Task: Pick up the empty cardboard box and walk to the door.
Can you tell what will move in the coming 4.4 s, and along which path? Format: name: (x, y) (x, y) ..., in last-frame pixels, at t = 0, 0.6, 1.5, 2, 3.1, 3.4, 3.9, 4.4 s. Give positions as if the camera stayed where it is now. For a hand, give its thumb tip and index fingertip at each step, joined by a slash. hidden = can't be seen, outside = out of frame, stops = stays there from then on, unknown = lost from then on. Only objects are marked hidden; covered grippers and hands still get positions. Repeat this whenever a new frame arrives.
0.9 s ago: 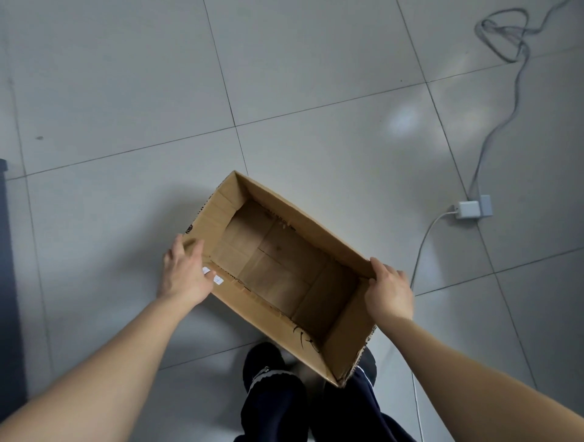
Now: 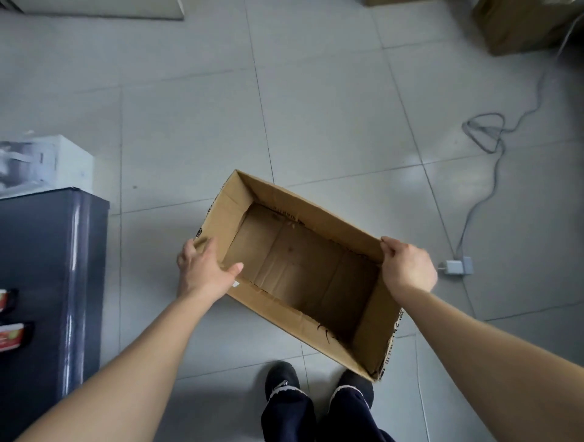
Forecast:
empty open cardboard box: (297, 272) outside outside outside outside outside outside outside
left hand: (239, 259)/(211, 235) outside outside outside outside outside outside outside
right hand: (389, 240)/(381, 239) outside outside outside outside outside outside outside

